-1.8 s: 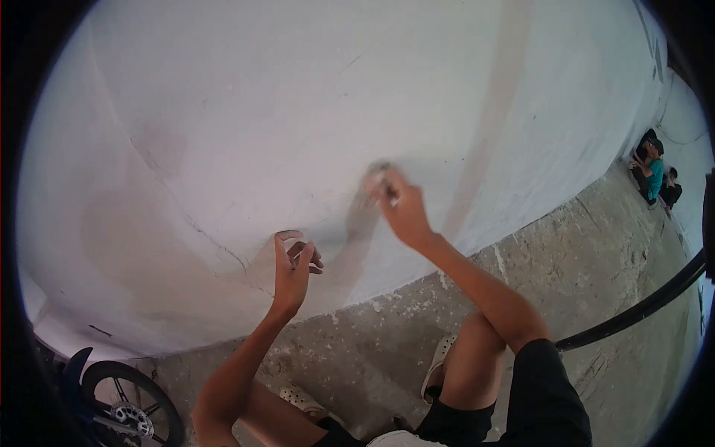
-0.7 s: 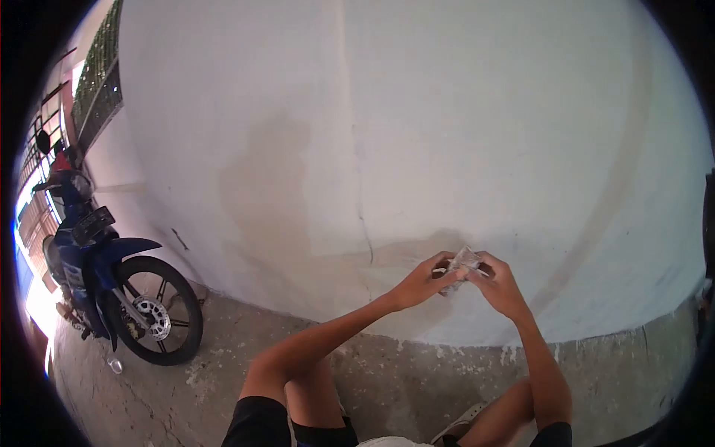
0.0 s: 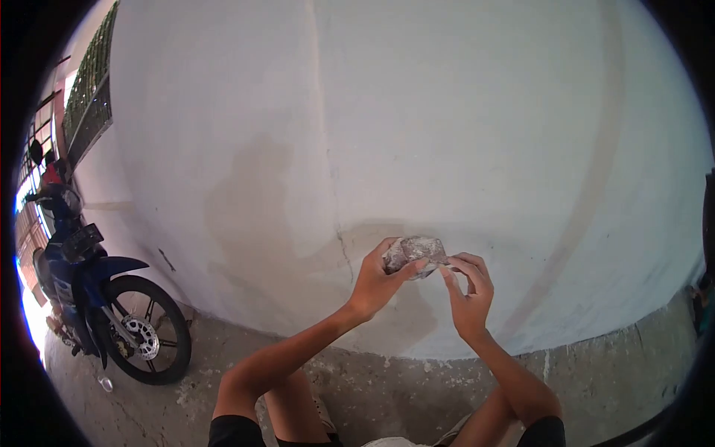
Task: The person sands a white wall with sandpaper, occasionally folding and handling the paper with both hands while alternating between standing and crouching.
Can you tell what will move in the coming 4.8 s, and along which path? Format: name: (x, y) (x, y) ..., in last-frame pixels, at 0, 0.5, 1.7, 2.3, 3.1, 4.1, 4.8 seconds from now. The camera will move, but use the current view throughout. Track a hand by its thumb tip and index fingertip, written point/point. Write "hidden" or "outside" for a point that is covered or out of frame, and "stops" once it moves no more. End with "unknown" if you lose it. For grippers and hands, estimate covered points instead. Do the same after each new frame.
worn gray sandpaper: (416, 256) (421, 261) (347, 96) (398, 156) (440, 272) (439, 275) (440, 279)
left hand: (424, 261)/(416, 246) (424, 257)/(430, 252) (358, 114)/(373, 89) (394, 175)/(414, 159) (442, 260)/(446, 262) (432, 285)/(425, 282) (430, 284)/(420, 282)
right hand: (443, 270)/(451, 257) (434, 276)/(438, 280) (424, 289)/(418, 280) (446, 276)/(433, 281) (476, 259)/(441, 261) (444, 278)/(431, 277) (454, 293)/(438, 278)

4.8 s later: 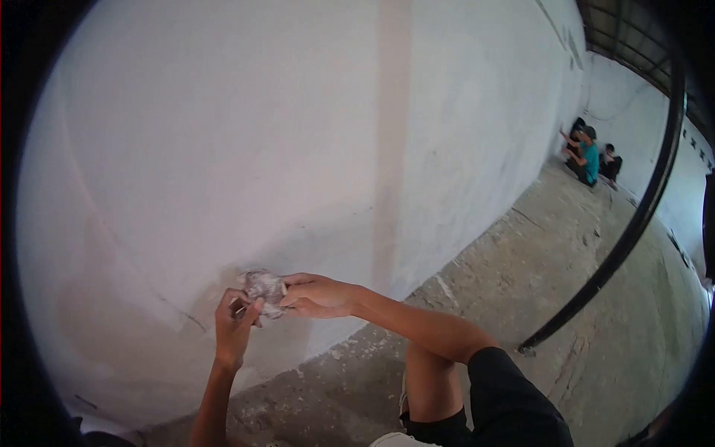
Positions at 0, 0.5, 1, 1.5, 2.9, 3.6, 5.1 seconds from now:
worn gray sandpaper: (264, 293) (273, 291) (270, 291) (260, 300) (257, 297) (265, 303) (234, 223)
left hand: (258, 302)/(249, 305) (264, 299)/(257, 304) (262, 301)/(255, 291) (250, 298)/(242, 279) (251, 312)/(235, 303) (260, 312)/(251, 293) (255, 312)/(234, 290)
right hand: (282, 301)/(260, 293) (294, 295)/(278, 291) (285, 286)/(268, 281) (275, 295)/(262, 290) (266, 277)/(253, 284) (271, 293)/(266, 295) (247, 235)/(222, 220)

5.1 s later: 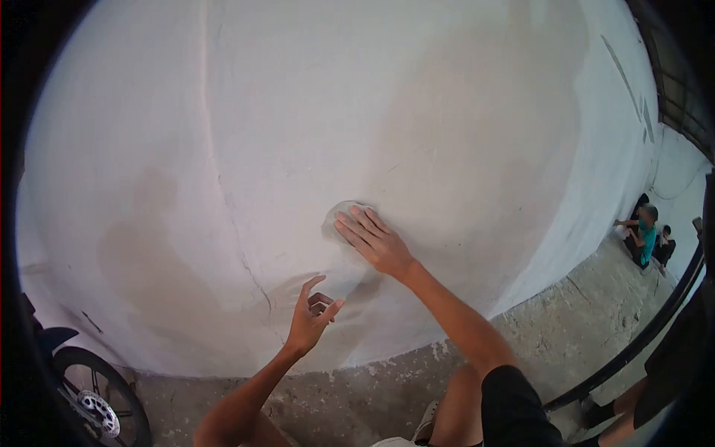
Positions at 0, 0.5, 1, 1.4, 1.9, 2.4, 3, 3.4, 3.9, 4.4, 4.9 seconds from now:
worn gray sandpaper: (351, 221) (423, 182) (372, 290) (375, 298) (373, 296) (372, 293) (375, 296) (375, 294) (373, 295) (401, 258) (483, 167)
left hand: (342, 304)/(325, 280) (340, 303)/(333, 288) (364, 304)/(359, 300) (374, 316)/(372, 315) (364, 305)/(358, 309) (364, 304)/(358, 310) (367, 304)/(361, 302) (370, 307)/(364, 305) (363, 304)/(363, 302) (365, 300)/(360, 292) (372, 304)/(367, 297)
right hand: (357, 236)/(342, 215) (411, 203)/(415, 187) (374, 287)/(373, 300) (378, 286)/(372, 297) (381, 279)/(368, 287) (378, 281)/(367, 284) (376, 288)/(366, 289) (376, 286)/(366, 289) (376, 286)/(367, 290) (405, 262)/(399, 258) (476, 167)/(484, 164)

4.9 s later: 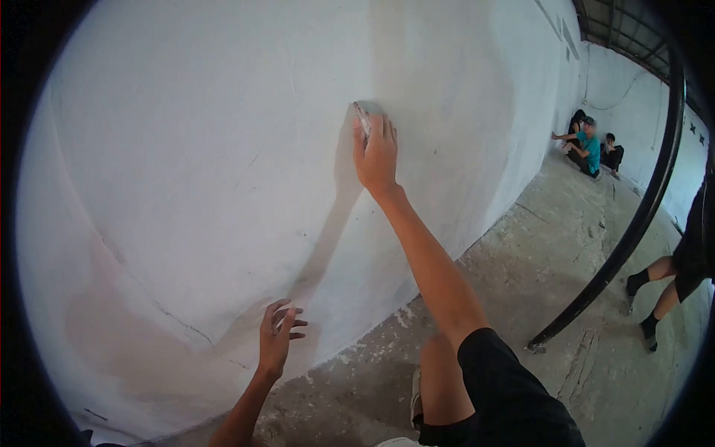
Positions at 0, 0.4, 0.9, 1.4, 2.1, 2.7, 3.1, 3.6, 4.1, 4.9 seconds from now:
worn gray sandpaper: (364, 121) (366, 109) (337, 158) (316, 207) (322, 165) (335, 252) (283, 325) (188, 295) (70, 247) (104, 317)
left hand: (292, 310)/(289, 301) (287, 314)/(289, 307) (278, 313)/(283, 308) (269, 315)/(275, 310) (275, 316)/(282, 309) (272, 321)/(279, 315) (279, 319)/(278, 313) (197, 294)/(185, 291) (83, 265)/(75, 238) (112, 326)/(103, 305)
right hand: (356, 124)/(366, 117) (357, 107)/(366, 114) (331, 153)/(338, 154) (304, 206)/(307, 200) (308, 174)/(310, 165) (322, 259)/(327, 254) (285, 308)/(290, 313) (279, 298)/(275, 295) (285, 319)/(283, 318) (283, 333)/(282, 332)

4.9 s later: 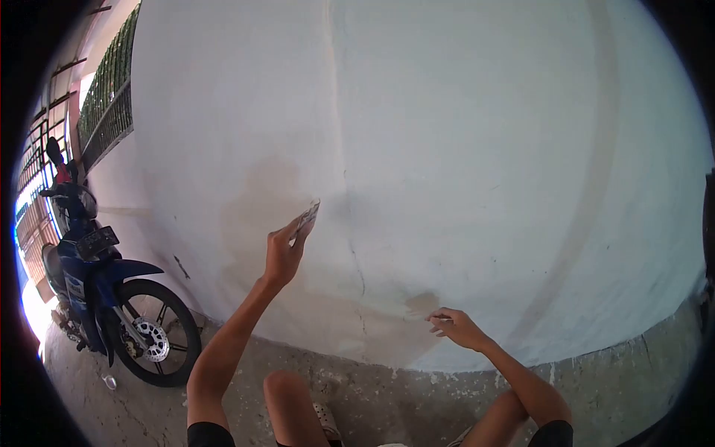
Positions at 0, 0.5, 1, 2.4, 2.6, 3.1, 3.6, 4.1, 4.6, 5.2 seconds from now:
worn gray sandpaper: (305, 219) (406, 103) (403, 248) (471, 84) (465, 86) (447, 261) (449, 137) (435, 281) (422, 276) (493, 232)
left hand: (307, 229)/(311, 212) (396, 131)/(425, 109) (396, 266)/(417, 252) (368, 385)/(375, 378) (366, 382)/(369, 380) (382, 373)/(382, 373) (378, 373)/(377, 374) (372, 375)/(371, 374) stops
right hand: (433, 320)/(429, 320) (441, 321)/(437, 321) (445, 319)/(439, 318) (469, 94)/(473, 84) (466, 96)/(469, 88) (446, 263)/(450, 259) (441, 147)/(447, 138) (432, 287)/(427, 277) (419, 285)/(413, 270) (481, 245)/(487, 239)

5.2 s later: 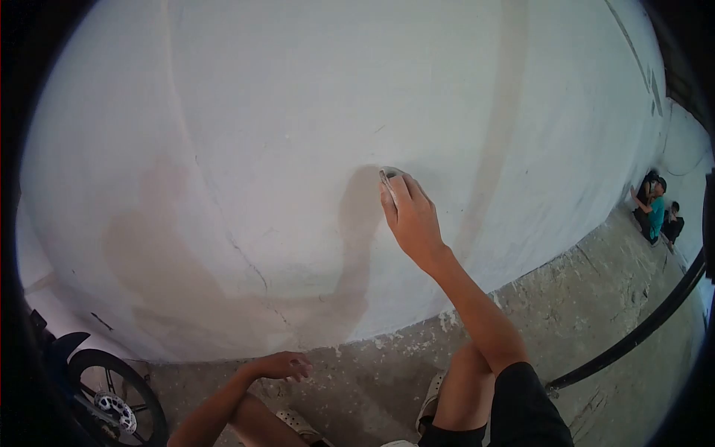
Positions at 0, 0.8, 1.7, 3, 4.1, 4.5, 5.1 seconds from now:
worn gray sandpaper: (390, 182) (398, 212) (331, 273) hidden hidden hidden hidden
left hand: (311, 369)/(310, 368) (316, 362)/(316, 362) (313, 350)/(313, 355) unknown
right hand: (378, 200)/(384, 192) (395, 224)/(396, 217) (337, 265)/(329, 259) unknown

